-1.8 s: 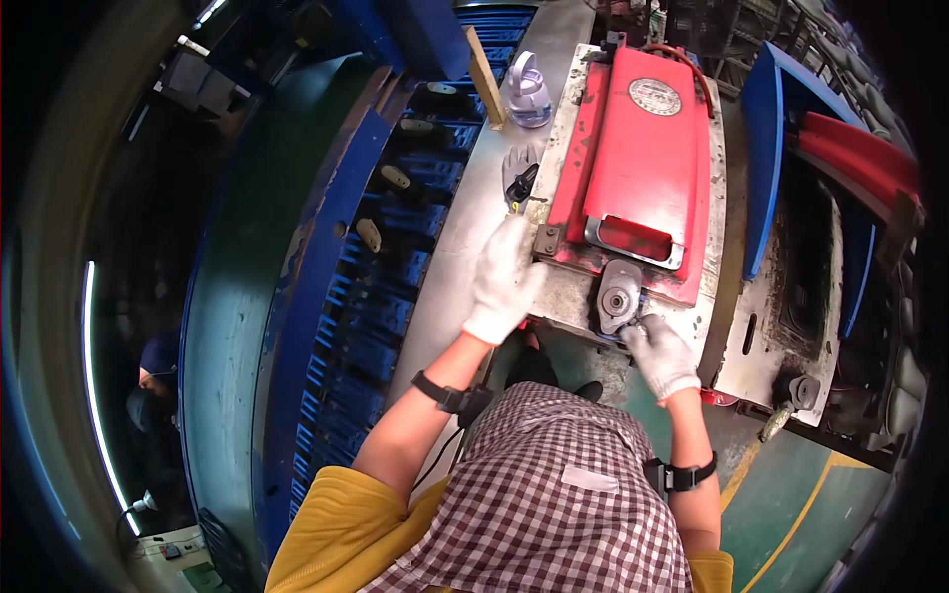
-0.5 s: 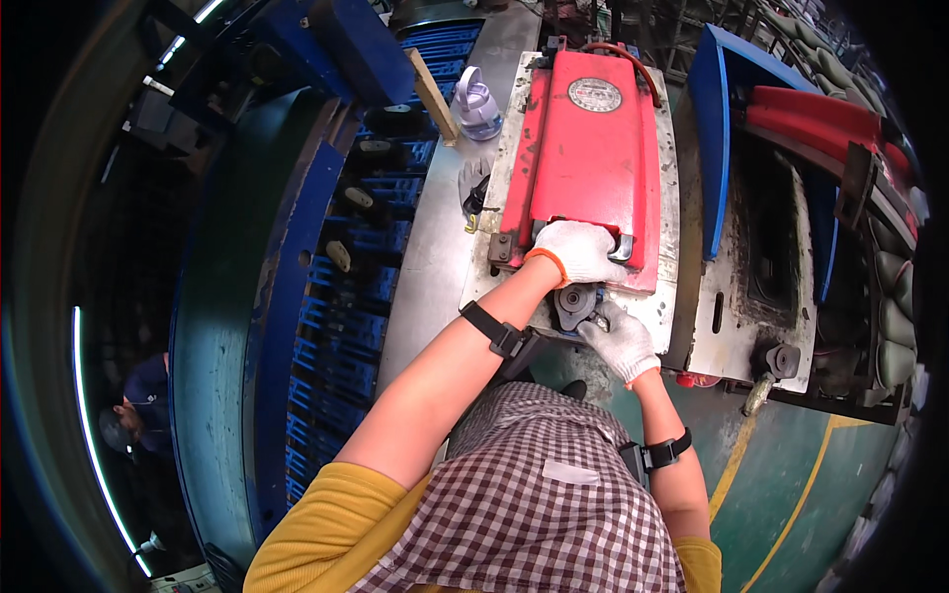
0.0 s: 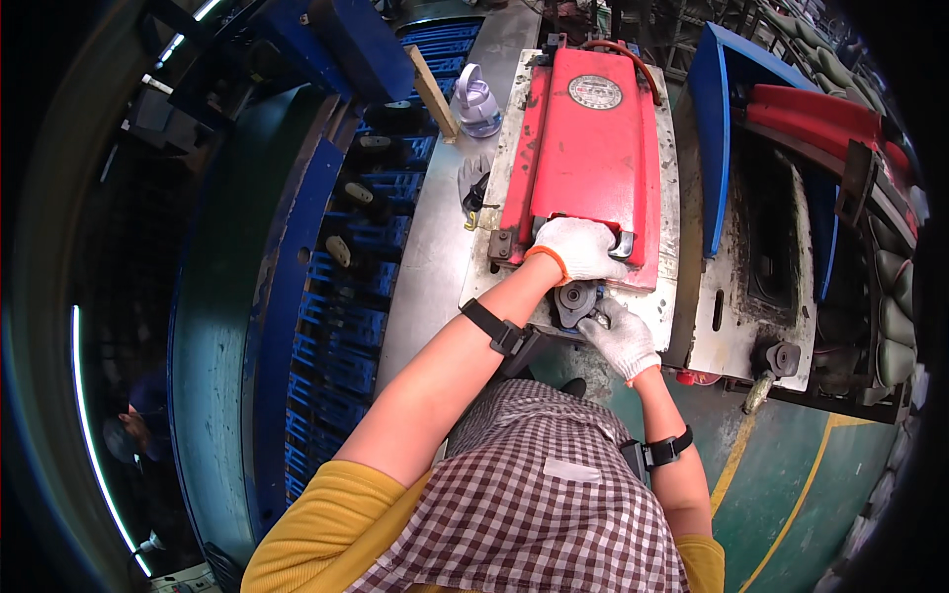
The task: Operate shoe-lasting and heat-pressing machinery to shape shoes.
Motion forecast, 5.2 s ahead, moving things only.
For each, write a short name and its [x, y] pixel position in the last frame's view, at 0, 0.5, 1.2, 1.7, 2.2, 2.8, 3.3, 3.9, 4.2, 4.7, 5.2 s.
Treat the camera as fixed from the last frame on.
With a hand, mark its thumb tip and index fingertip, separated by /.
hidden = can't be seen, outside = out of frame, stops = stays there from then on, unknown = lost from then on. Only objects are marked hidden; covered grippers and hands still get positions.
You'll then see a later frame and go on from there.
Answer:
red press lid: [823, 133] [823, 133] [823, 133] [823, 133] [823, 133] [823, 133] [823, 133] [823, 133] [823, 133] [833, 151] [824, 168]
black shoe on green last: hidden hidden hidden [313, 419] [309, 421] [399, 344] [651, 251] [760, 269] [789, 223] [778, 214] [773, 219]
left hand: [622, 277]/[597, 258] [623, 278]/[597, 258] [505, 302]/[498, 272] [319, 407]/[319, 423] [291, 413]/[291, 403] [392, 378]/[404, 359] [627, 353]/[618, 264] [695, 327]/[705, 236] [785, 230]/[781, 143] unknown
right hand: [583, 325]/[594, 310] [582, 324]/[594, 311] [585, 326]/[594, 314] [600, 330]/[605, 316] [606, 335]/[610, 325] [594, 327]/[606, 317] [632, 339]/[638, 294] [763, 317]/[770, 285] [782, 251]/[800, 222] [768, 259]/[780, 227] [762, 259]/[781, 228]

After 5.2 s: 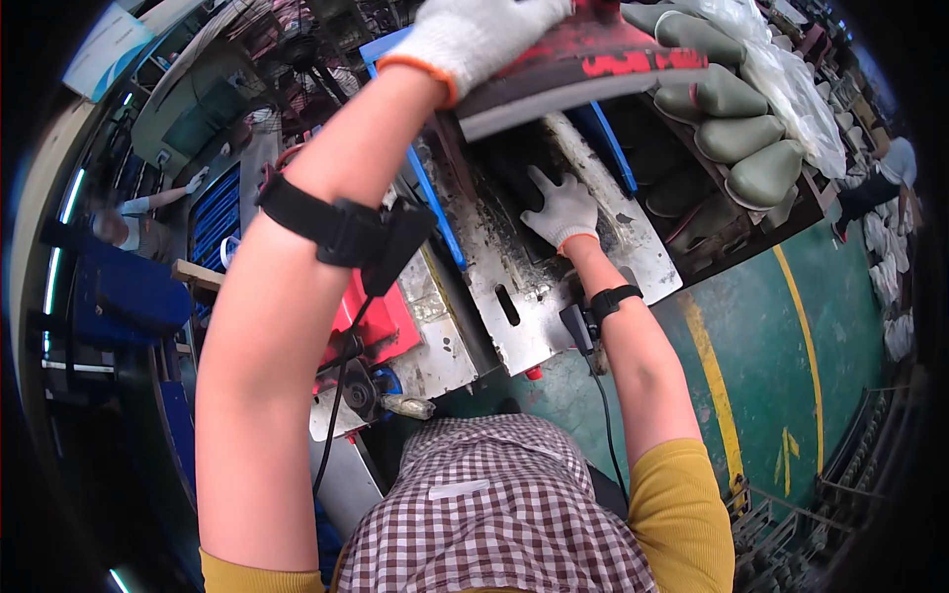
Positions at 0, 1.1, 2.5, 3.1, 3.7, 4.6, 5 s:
red press lid: [374, 311] [374, 311] [293, 272] [291, 280] stops
red press lid: [571, 62] [531, 167] stops
left hand: [562, 2]/outside [568, 270]/[597, 259] [380, 354]/[368, 355] [384, 352]/[362, 353] stops
right hand: [533, 215]/[536, 169] [646, 286]/[660, 279] [628, 254]/[635, 257] stops

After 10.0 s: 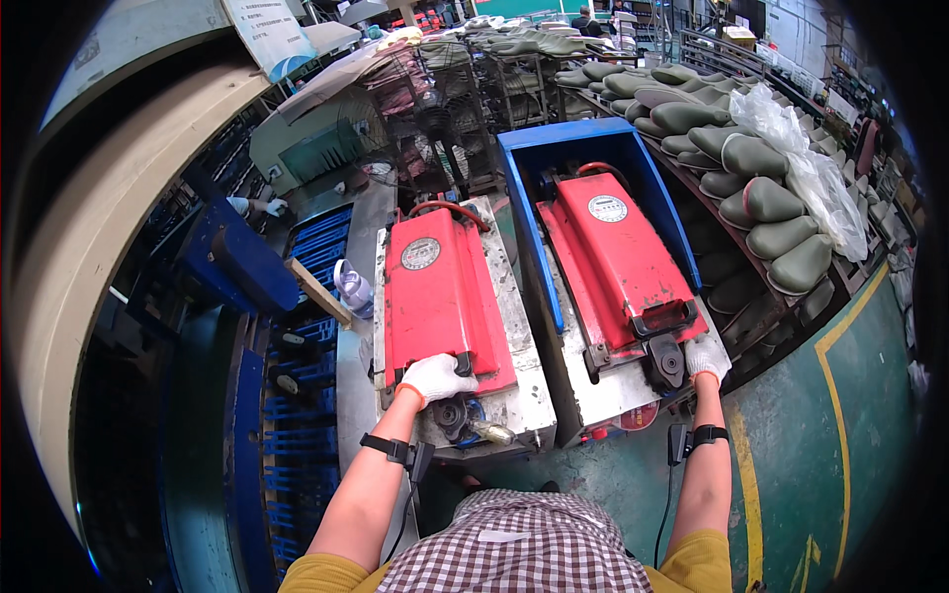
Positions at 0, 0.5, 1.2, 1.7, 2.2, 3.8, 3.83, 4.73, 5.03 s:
red press lid: [436, 295] [435, 295] [435, 296] [430, 298] [434, 301] [388, 265] stops
black shoe on green last: hidden hidden hidden hidden hidden [325, 419] [320, 425] [285, 426] [286, 416]
metal press latch with brass handle: [454, 417] [454, 417] [454, 417] [454, 417] [460, 419] [422, 416] [422, 416] [422, 427] [425, 430]
left hand: [474, 385]/[460, 382] [477, 387]/[458, 382] [478, 386]/[456, 379] [480, 384]/[455, 376] [485, 383]/[463, 379] [340, 438]/[368, 427] [336, 442]/[364, 431] [306, 433]/[283, 432] [343, 439]/[327, 431]
right hand: [690, 340]/[695, 342] [690, 340]/[695, 343] [702, 337]/[708, 336] [499, 415]/[505, 411] [436, 461]/[446, 479] [369, 426]/[366, 398] [365, 438]/[357, 409] [432, 416]/[432, 408] [428, 415]/[427, 408]

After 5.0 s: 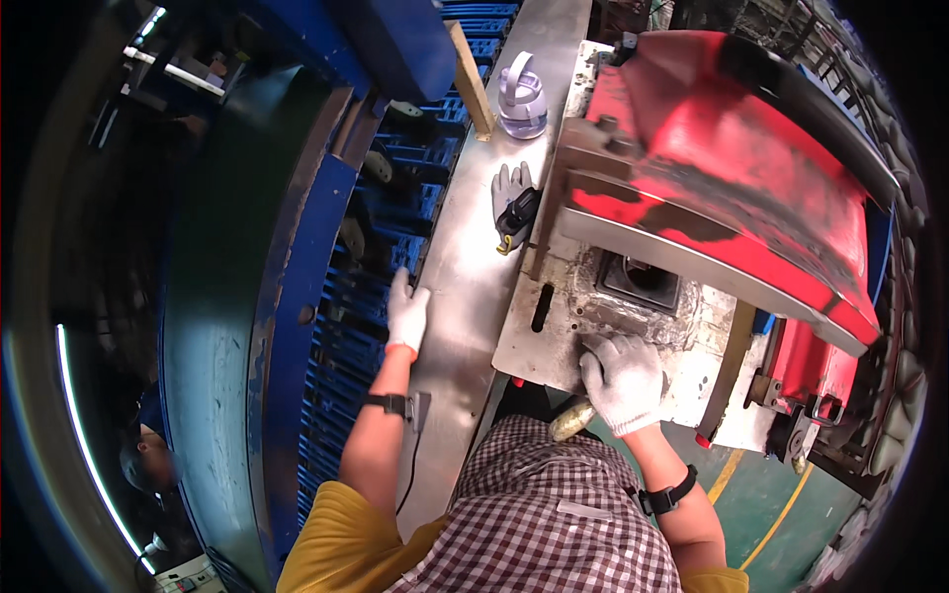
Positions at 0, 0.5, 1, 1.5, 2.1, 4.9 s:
red press lid: [813, 368] [813, 368] [840, 316] [828, 289] [813, 313] [813, 313]
metal press latch with brass handle: [593, 393] [634, 388] [634, 388] [634, 388] [609, 377] hidden
metal press latch with brass handle: [801, 440] [801, 440] [781, 418] [786, 416] [810, 421] hidden
left hand: [424, 290]/[403, 268] [624, 357]/[639, 329] [794, 431]/[820, 421] [780, 433]/[807, 418] [589, 382]/[583, 363] [471, 410]/[452, 396]
right hand: [592, 356]/[593, 344] [689, 372]/[691, 359] [801, 431]/[802, 428] [803, 423]/[806, 423] [813, 407]/[825, 402] [819, 400]/[835, 387]

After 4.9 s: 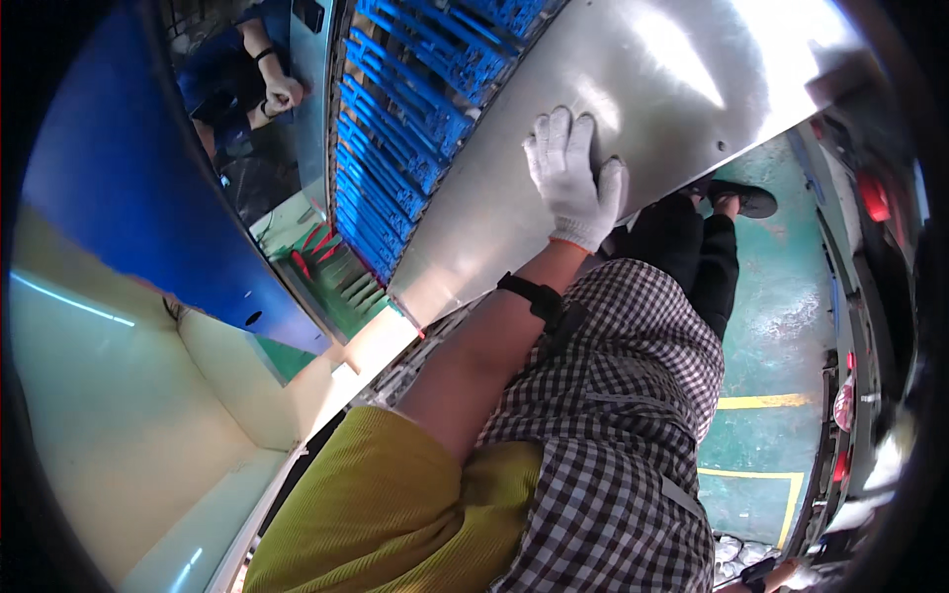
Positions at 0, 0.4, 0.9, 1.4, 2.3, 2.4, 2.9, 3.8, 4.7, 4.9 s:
metal press latch with brass handle: hidden hidden [837, 522] [822, 550] hidden hidden hidden hidden hidden hidden
left hand: [614, 164]/[590, 122] [607, 93]/[591, 70] unknown

